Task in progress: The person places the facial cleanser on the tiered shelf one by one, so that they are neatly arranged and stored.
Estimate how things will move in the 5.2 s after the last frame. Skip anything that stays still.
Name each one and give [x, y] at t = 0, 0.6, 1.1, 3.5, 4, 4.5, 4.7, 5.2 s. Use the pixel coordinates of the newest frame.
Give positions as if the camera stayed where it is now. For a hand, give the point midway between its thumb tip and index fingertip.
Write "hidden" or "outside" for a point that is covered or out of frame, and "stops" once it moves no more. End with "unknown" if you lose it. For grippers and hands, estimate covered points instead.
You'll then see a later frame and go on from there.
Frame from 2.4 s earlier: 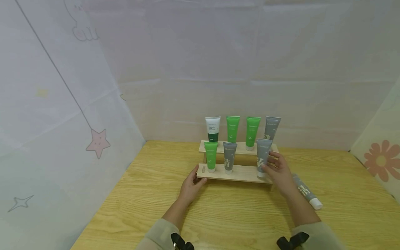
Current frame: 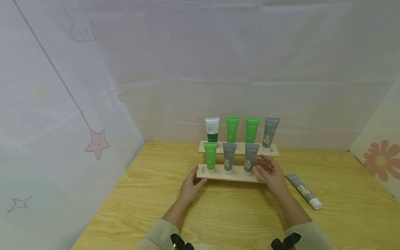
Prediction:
gray facial cleanser tube: [304, 191] [304, 191] [304, 191] hidden [301, 189] [300, 180] [299, 177] [295, 170]
right hand: [251, 161] [270, 162] [286, 165] unknown

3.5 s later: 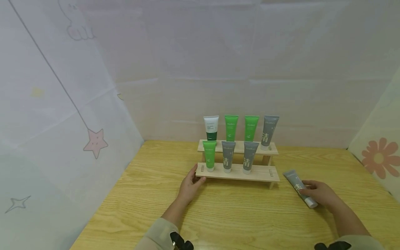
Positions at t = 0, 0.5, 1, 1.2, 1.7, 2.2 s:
gray facial cleanser tube: hidden [299, 187] [299, 178] [298, 176] [294, 168] hidden

